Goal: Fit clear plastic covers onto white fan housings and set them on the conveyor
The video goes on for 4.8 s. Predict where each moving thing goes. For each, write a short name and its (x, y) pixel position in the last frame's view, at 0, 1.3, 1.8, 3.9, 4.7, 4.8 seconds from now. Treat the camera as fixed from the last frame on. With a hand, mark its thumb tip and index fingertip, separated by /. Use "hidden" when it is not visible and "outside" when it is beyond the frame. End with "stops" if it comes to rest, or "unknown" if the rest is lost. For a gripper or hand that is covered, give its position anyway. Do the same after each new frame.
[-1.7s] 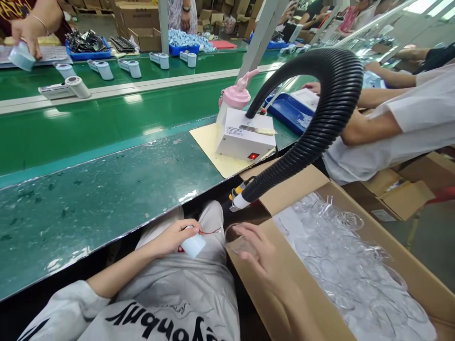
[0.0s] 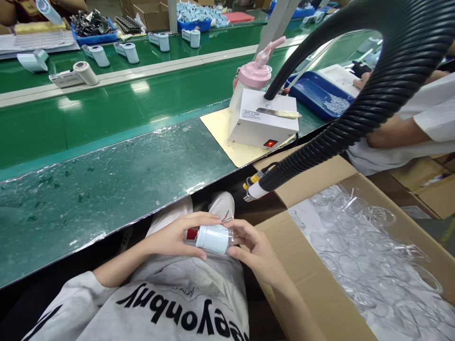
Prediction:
pale blue-white fan housing with wires: (213, 240) (212, 237) (215, 235) (147, 97) stops
clear plastic cover: (219, 241) (218, 238) (219, 236) (148, 100) stops
pale blue-white fan housing with wires: hidden hidden hidden (153, 207) (194, 226) (197, 227)
left hand: (209, 262)/(225, 224) (208, 257)/(218, 223) (208, 258)/(218, 218) (147, 191)/(161, 203) (197, 246)/(202, 216) (196, 246)/(204, 213)
right hand: (226, 247)/(222, 228) (229, 218)/(206, 237) (225, 251)/(219, 223) (201, 233)/(188, 216) (206, 218)/(210, 232) (209, 216)/(212, 230)

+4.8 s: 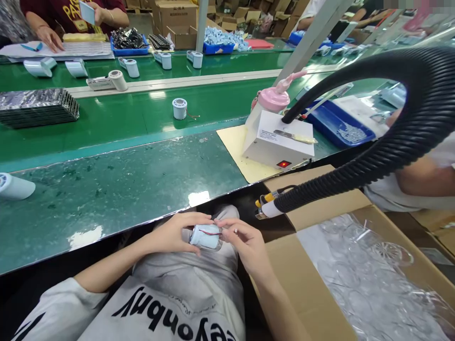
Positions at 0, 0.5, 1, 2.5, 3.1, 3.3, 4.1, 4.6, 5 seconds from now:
pale blue-white fan housing with wires: (205, 237) (209, 237) (211, 245) (210, 240) (211, 247) (213, 248) (193, 227) (188, 241) (204, 251)
clear plastic cover: (213, 238) (216, 240) (217, 246) (215, 241) (217, 249) (219, 250) (240, 249) (264, 255) (313, 311)
left hand: (204, 256)/(214, 224) (207, 258)/(215, 220) (205, 269)/(221, 229) (208, 256)/(213, 224) (204, 272)/(217, 227) (203, 274)/(218, 226) (191, 226)/(190, 222) (190, 229)/(192, 235) (210, 238)/(209, 246)
right hand: (222, 228)/(222, 242) (215, 254)/(216, 235) (224, 255)/(220, 234) (221, 261)/(220, 230) (227, 256)/(228, 245) (221, 261)/(229, 242) (240, 264)/(253, 256) (267, 265)/(277, 272) (315, 332)/outside

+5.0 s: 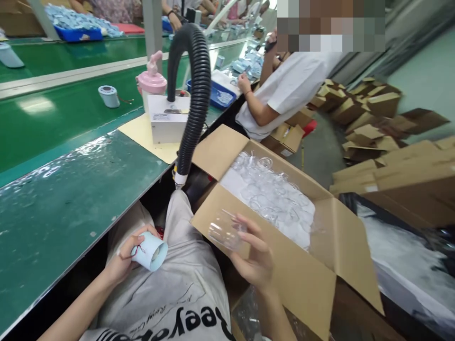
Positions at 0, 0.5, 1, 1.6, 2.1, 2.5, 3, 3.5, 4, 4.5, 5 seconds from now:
pale blue-white fan housing with wires: (149, 251) (163, 237) (151, 246) (148, 247) (152, 237) (162, 234) (162, 238) (161, 241) (161, 243) (162, 246) (160, 241)
clear plastic cover: hidden hidden hidden (225, 215) (169, 228) (168, 231) (169, 236) (168, 239) (168, 241) (169, 244) (166, 240)
left hand: (148, 236)/(155, 243) (166, 226)/(169, 227) (147, 227)/(151, 233) (141, 224)/(150, 232) (157, 241)/(154, 228) (161, 252)/(162, 221) (156, 256)/(157, 219) (156, 265)/(157, 222) (156, 266)/(158, 224) (154, 270)/(154, 227) (154, 261)/(154, 226)
right hand: (234, 242)/(242, 237) (343, 292)/(351, 299) (276, 191)/(278, 193) (226, 206)/(214, 212) (161, 236)/(163, 240) (163, 224)/(171, 232) (167, 249)/(162, 230) (166, 248)/(161, 228) (163, 231)/(163, 228) (163, 221)/(164, 238) (173, 231)/(157, 232)

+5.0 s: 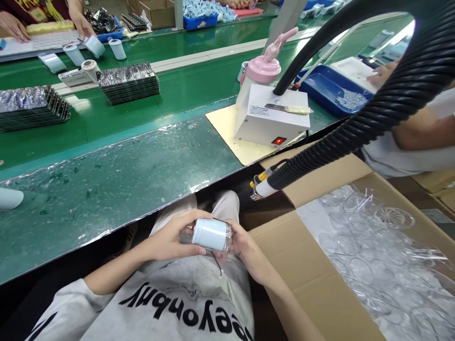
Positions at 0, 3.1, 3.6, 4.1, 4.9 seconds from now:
pale blue-white fan housing with wires: (210, 234) (169, 83) stops
clear plastic cover: (215, 236) (169, 86) stops
pale blue-white fan housing with wires: hidden hidden hidden (111, 215) (199, 223)
clear plastic cover: hidden hidden (339, 199) (349, 228) (216, 226)
right hand: (237, 238)/(212, 225) (326, 208)/(325, 200) (326, 196)/(327, 196) (365, 226)/(336, 234) (213, 225)/(213, 234)

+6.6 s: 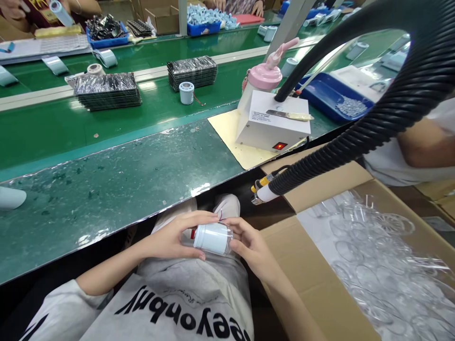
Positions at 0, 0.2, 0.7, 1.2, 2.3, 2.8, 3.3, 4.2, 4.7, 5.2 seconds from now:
pale blue-white fan housing with wires: (211, 238) (212, 240) (219, 224) (246, 211) (228, 238) (205, 213) (209, 220) (215, 233) (206, 227) (217, 228)
clear plastic cover: (218, 240) (218, 242) (225, 229) (249, 215) (235, 241) (318, 286) hidden hidden hidden hidden
clear plastic cover: hidden hidden hidden hidden hidden hidden hidden (298, 257) (224, 227) (224, 230)
left hand: (206, 263)/(221, 220) (206, 265)/(222, 221) (214, 240)/(223, 201) (250, 221)/(253, 197) (227, 260)/(239, 223) (205, 219)/(207, 201) unknown
right hand: (227, 239)/(221, 225) (229, 232)/(222, 230) (237, 216)/(225, 223) (259, 206)/(246, 211) (239, 218)/(226, 249) (356, 290)/(319, 280) outside (291, 271)/(300, 268) (224, 233)/(219, 230) (232, 225)/(237, 236)

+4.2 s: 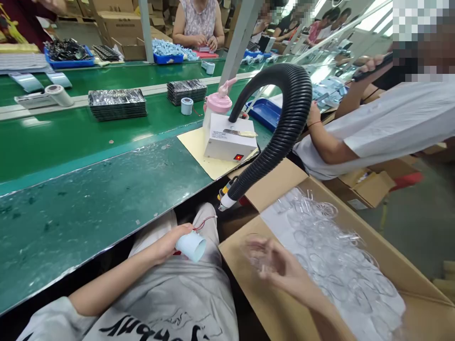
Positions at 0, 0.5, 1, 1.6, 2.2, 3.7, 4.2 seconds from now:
pale blue-white fan housing with wires: (191, 245) (182, 241) (191, 240) (193, 249) (193, 252) (193, 251) (196, 258)
clear plastic cover: (260, 253) (200, 237) (197, 240) (199, 251) (199, 253) (199, 254) (199, 259)
left hand: (198, 228)/(196, 236) (187, 238)/(191, 233) (193, 260)/(199, 226) (190, 273)/(202, 230) (189, 276)/(202, 234) (191, 271)/(198, 231) (185, 283)/(199, 234)
right hand: (255, 267)/(263, 262) (200, 243)/(194, 241) (203, 235)/(209, 244) (200, 268)/(202, 240) (207, 249)/(203, 238) (201, 272)/(197, 243) (201, 281)/(198, 248)

